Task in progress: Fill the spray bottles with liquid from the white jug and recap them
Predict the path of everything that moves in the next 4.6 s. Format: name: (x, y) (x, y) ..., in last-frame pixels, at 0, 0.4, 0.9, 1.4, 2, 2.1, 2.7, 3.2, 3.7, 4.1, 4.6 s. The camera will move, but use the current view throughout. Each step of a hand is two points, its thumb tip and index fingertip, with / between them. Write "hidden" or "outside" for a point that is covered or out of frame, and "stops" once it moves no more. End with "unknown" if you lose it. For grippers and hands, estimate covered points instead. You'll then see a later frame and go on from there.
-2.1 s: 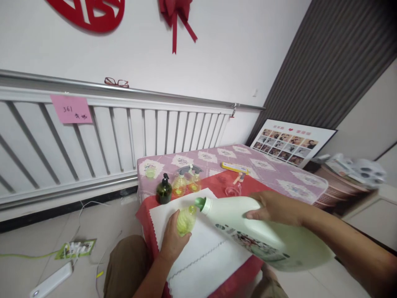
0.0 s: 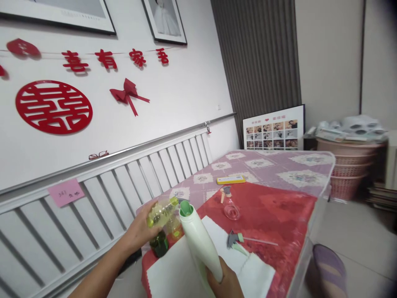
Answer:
ribbed yellow-green spray bottle: (161, 214) (161, 212) (163, 210) (163, 207) stops
left hand: (158, 225)/(157, 201) (156, 221)/(159, 199) (156, 220)/(161, 197) (155, 217)/(161, 195) (153, 216)/(161, 194) stops

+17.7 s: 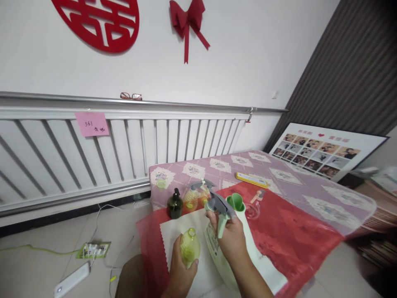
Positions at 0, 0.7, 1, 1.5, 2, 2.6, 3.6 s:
gray and green spray head with tube: (260, 225) (196, 229) (201, 232) stops

